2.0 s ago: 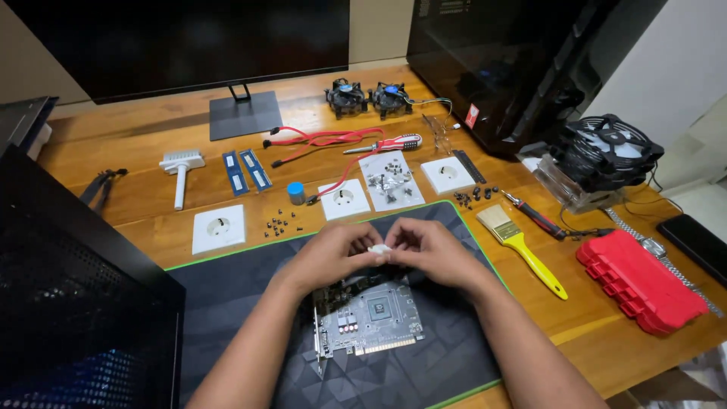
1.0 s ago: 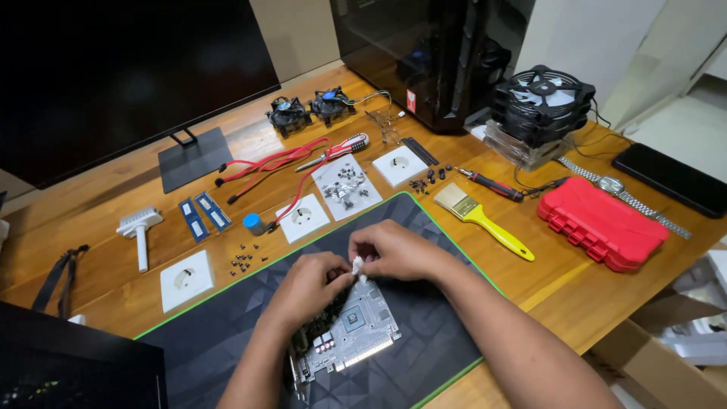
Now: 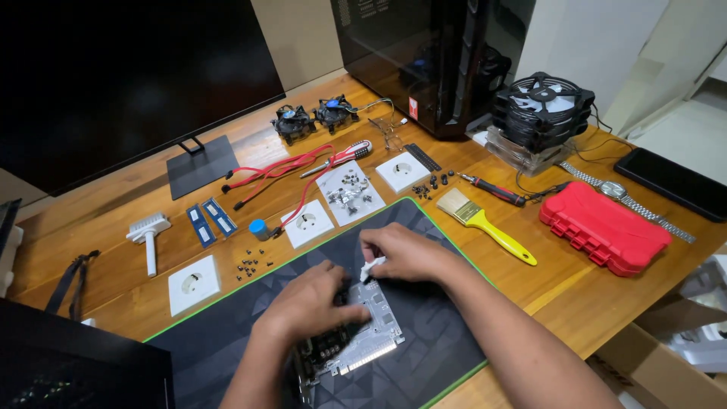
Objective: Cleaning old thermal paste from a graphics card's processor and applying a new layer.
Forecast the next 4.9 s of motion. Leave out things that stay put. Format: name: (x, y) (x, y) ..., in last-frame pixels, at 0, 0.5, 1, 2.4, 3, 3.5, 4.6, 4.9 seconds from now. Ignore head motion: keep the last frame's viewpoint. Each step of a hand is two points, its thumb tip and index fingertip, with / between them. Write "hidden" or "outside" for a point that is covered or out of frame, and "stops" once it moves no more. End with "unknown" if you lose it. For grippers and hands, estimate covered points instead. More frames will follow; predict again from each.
small wad of white tissue: (370, 268) (362, 249) (357, 244) (330, 245) (334, 242) (336, 241) (328, 244) (335, 244)
left hand: (368, 317)/(342, 293) (346, 256)/(347, 265) (342, 250)/(343, 256) (332, 243)/(335, 253) (326, 238)/(324, 239) (330, 237)/(337, 239) (321, 243)/(320, 244) (322, 243)/(321, 248)
right hand: (376, 271)/(373, 260) (350, 257)/(353, 248) (343, 253)/(343, 246) (330, 249)/(322, 244) (332, 243)/(330, 244) (330, 249)/(326, 241) (334, 241)/(328, 244) (326, 255)/(323, 245)

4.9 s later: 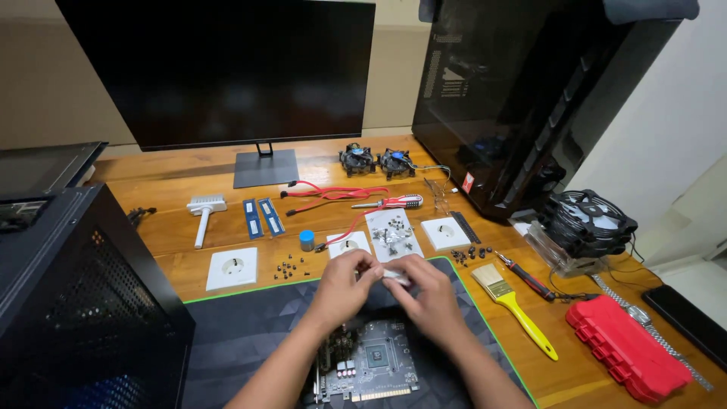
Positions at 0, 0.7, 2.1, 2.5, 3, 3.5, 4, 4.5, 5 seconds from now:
left hand: (378, 270)/(376, 274) (390, 269)/(387, 278) (385, 264)/(369, 280) (387, 263)/(371, 284) (386, 263)/(369, 282) (387, 263)/(374, 283) (386, 269)/(373, 285) (389, 262)/(385, 290) (387, 268)/(376, 282)
right hand: (386, 281)/(385, 272) (393, 276)/(393, 275) (389, 277)/(387, 265) (389, 277)/(386, 271) (388, 283)/(385, 267) (395, 276)/(393, 270) (394, 275)/(392, 288) (390, 275)/(390, 276) (387, 280)/(387, 273)

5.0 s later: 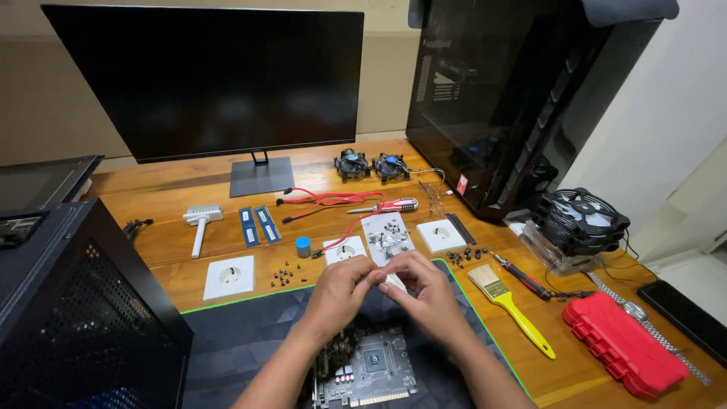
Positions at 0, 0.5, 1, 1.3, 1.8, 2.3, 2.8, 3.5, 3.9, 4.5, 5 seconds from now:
left hand: (382, 273)/(371, 287) (383, 272)/(367, 288) (385, 272)/(377, 277) (390, 284)/(377, 291) (382, 271)/(373, 294) (385, 268)/(369, 290) (386, 276)/(372, 284) (379, 266)/(365, 285) (379, 268)/(365, 289) (363, 254)/(376, 278) (365, 279)/(363, 285)
right hand: (382, 284)/(381, 278) (387, 280)/(383, 278) (392, 273)/(389, 271) (392, 275)/(396, 283) (387, 283)/(384, 276) (390, 277)/(387, 276) (392, 273)/(389, 280) (389, 282)/(380, 271) (386, 280)/(377, 273) (391, 273)/(388, 262) (386, 280)/(381, 276)

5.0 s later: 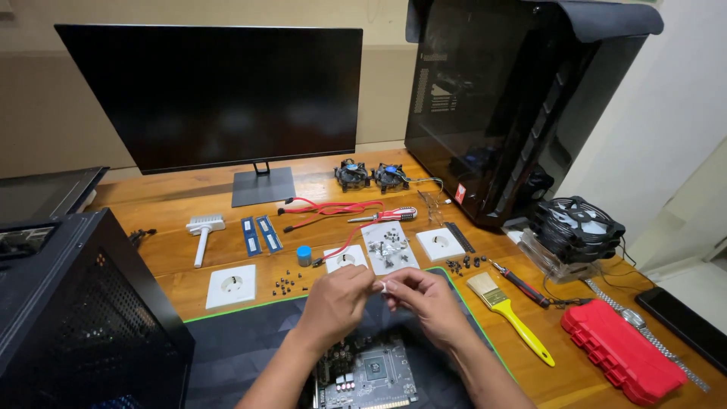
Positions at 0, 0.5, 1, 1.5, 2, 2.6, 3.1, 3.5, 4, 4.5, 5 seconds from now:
small wad of white tissue: (383, 286) (397, 287) (400, 289) (398, 296) (412, 303) (404, 308) (401, 314) (402, 316) (399, 318) (399, 316) (403, 313)
left hand: (365, 288)/(363, 294) (365, 272)/(352, 289) (335, 377)/(308, 309) outside/(316, 319) outside/(315, 321) stops
right hand: (386, 288)/(381, 284) (394, 293)/(398, 278) (395, 297)/(408, 280) (398, 300)/(406, 289) (411, 305)/(418, 299) (405, 315)/(410, 310) (407, 319)/(406, 320) (406, 323)/(407, 322) (404, 325)/(402, 324) (401, 324)/(401, 321) (407, 318)/(406, 318)

